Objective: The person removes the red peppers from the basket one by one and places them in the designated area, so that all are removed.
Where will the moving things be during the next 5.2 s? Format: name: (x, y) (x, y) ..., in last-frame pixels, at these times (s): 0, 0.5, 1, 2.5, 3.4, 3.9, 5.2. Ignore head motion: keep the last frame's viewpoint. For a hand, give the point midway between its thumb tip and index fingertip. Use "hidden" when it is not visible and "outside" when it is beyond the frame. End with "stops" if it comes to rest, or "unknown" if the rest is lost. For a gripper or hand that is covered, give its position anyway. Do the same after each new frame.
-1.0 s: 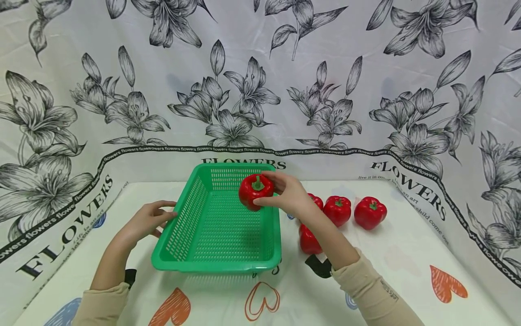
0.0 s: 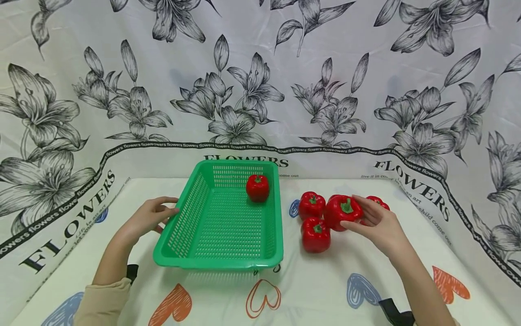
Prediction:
red bell pepper: (342, 213) (353, 235) stops
right hand: (343, 209) (352, 231) (348, 234) (266, 173) (246, 175) (247, 180) (244, 187)

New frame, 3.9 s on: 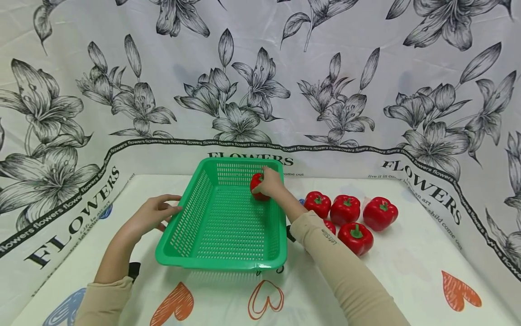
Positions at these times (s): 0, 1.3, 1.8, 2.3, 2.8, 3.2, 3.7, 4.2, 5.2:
red bell pepper: (260, 187) (252, 188) (248, 188) (259, 186) (297, 190) (340, 203) (387, 219) (400, 239) (395, 245)
right hand: (252, 178) (248, 186) (243, 185) (256, 183) (295, 188) (340, 198) (390, 217) (406, 235) (397, 241)

